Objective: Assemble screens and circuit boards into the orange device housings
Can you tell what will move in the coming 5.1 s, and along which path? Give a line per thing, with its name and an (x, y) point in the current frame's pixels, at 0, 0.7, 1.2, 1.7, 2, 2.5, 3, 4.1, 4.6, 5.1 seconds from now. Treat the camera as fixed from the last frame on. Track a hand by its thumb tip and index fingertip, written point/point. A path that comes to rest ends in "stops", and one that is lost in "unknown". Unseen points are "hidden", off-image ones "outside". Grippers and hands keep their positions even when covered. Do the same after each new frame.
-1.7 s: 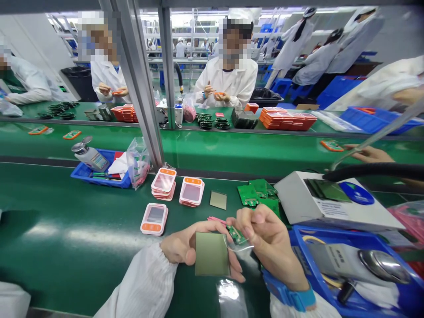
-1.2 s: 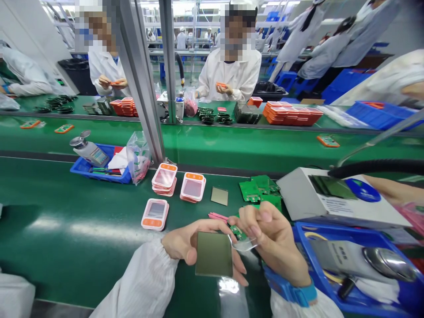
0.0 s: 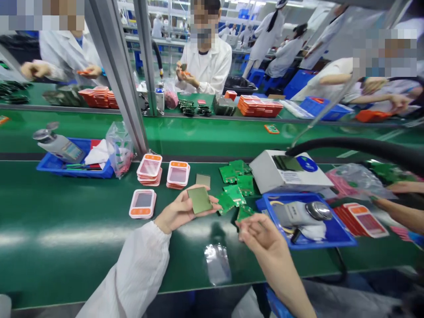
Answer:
square LCD screen: (199, 200) (207, 205) (208, 205) (206, 204) (203, 245) (206, 274) outside (250, 265) outside outside
clear protective film: (233, 225) (221, 261) (219, 263) (216, 262) (218, 260) (221, 258) stops
left hand: (193, 203)/(209, 190) (205, 205)/(214, 196) (206, 205)/(214, 197) (203, 204)/(215, 197) (187, 252)/(225, 241) (186, 263)/(220, 256) (223, 313)/(244, 290) (159, 201)/(132, 186) unknown
right hand: (242, 228)/(248, 225) (227, 248)/(232, 248) (228, 250)/(230, 251) (219, 268)/(216, 254) (202, 287)/(205, 254) (238, 268)/(231, 246) outside/(227, 300) (269, 273)/(235, 240) outside/(268, 293) outside/(337, 308)

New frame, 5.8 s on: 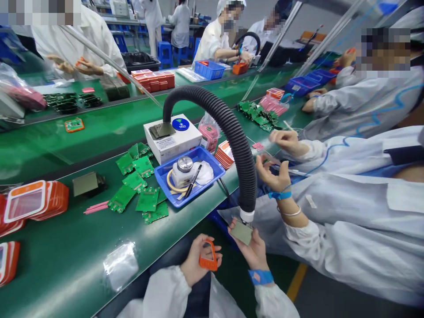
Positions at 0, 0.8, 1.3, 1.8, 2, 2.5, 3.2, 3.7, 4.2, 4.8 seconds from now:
square LCD screen: (241, 231) (203, 256) (138, 297) outside outside outside outside outside outside (57, 304)
orange device housing: (208, 254) (239, 250) outside outside outside outside outside outside outside (57, 301)
left hand: (204, 238)/(209, 241) (231, 226)/(243, 240) outside/(75, 315) outside outside/(58, 311) outside/(101, 306) (78, 311)/(120, 310) (75, 311)/(116, 300) (64, 301)/(108, 303) (48, 300)/(60, 276)

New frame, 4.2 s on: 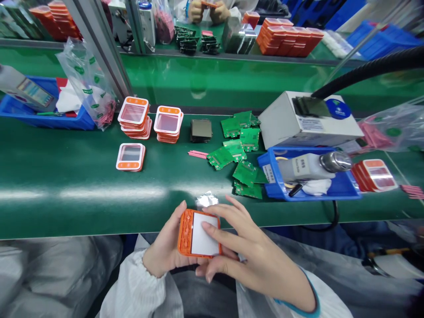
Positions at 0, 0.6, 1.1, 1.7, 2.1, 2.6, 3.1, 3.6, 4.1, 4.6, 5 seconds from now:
square LCD screen: (205, 234) (177, 200) (186, 220) (188, 221) (190, 229) (193, 233) (191, 233) (187, 226) (185, 219) (183, 221) (189, 225)
orange device housing: (199, 234) (174, 197) (185, 216) (187, 218) (188, 224) (192, 226) (191, 227) (187, 221) (185, 214) (190, 214) (189, 217)
pink connector strip: hidden hidden (196, 154) (196, 155) (189, 215) (187, 215) (190, 215) hidden hidden hidden hidden
green circuit board: (220, 158) (220, 158) (220, 158) (220, 158) (220, 158) (220, 158) (220, 158) (220, 158) (220, 157) (200, 210) (189, 204)
left hand: (186, 202)/(219, 227) (177, 194)/(175, 181) (186, 213)/(187, 199) (187, 213)/(188, 198) (188, 218)/(187, 200) (191, 216)/(194, 205) (187, 210)/(192, 210) (184, 204)/(188, 204) (177, 214)/(190, 192) (185, 209)/(192, 189) (188, 209)/(197, 198)
right hand: (206, 270)/(202, 230) (194, 196)/(190, 184) (201, 153)/(200, 159) (203, 150)/(199, 156) (211, 208)/(196, 215) (211, 214)/(193, 220) (209, 218)/(199, 221) (207, 211)/(202, 207) (229, 168)/(218, 164) (214, 194)/(214, 205) (207, 208)/(205, 185)

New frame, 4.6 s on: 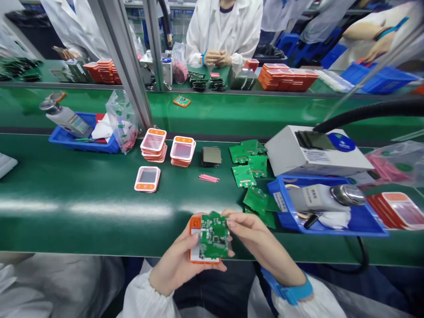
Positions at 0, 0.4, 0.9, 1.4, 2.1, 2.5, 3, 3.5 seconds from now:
square LCD screen: (197, 246) (204, 252) (199, 254) hidden hidden hidden hidden hidden
orange device housing: (204, 239) (203, 242) (204, 241) (207, 243) (206, 243) (207, 242) (201, 237) (194, 189)
green circuit board: (215, 236) (204, 229) (206, 232) (210, 245) (207, 244) (208, 243) (202, 238) (194, 189)
left hand: (200, 234)/(205, 213) (203, 234)/(211, 224) (196, 227)/(213, 226) (198, 226)/(216, 222) (199, 230)/(212, 216) (209, 241)/(211, 220) (197, 222)/(202, 214) (197, 168)/(202, 170)
right hand: (228, 221)/(228, 232) (221, 235)/(219, 211) (209, 249)/(209, 225) (215, 262)/(208, 238) (212, 264)/(204, 237) (214, 263)/(204, 234) (211, 248)/(197, 229) (195, 201)/(185, 181)

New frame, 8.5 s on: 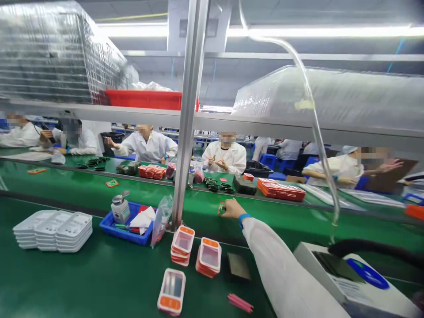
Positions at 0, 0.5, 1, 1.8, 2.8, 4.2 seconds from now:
orange device housing: (222, 209) (214, 207) (209, 206) (154, 197) stops
green circuit board: (222, 209) (214, 206) (209, 206) (154, 197) stops
square LCD screen: (238, 265) (238, 265) (238, 265) (238, 265) (241, 263) (243, 306)
right hand: (217, 208)/(219, 204) (214, 208)/(215, 205) (211, 209)/(212, 205) (235, 265)/(229, 259) (249, 281)/(236, 266) (252, 302)/(246, 293)

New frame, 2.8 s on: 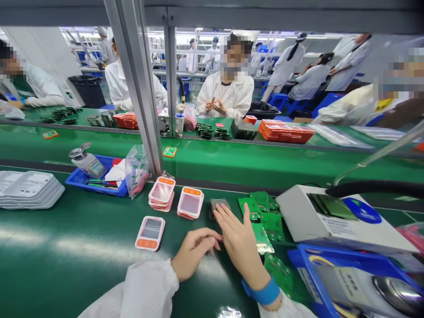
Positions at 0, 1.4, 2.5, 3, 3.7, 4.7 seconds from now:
square LCD screen: (219, 208) (211, 251) (208, 244) (206, 243) (202, 241) hidden
left hand: (217, 236)/(223, 241) (207, 256)/(230, 246) (204, 253)/(211, 250) unknown
right hand: (223, 226)/(212, 213) (220, 250)/(213, 247) unknown

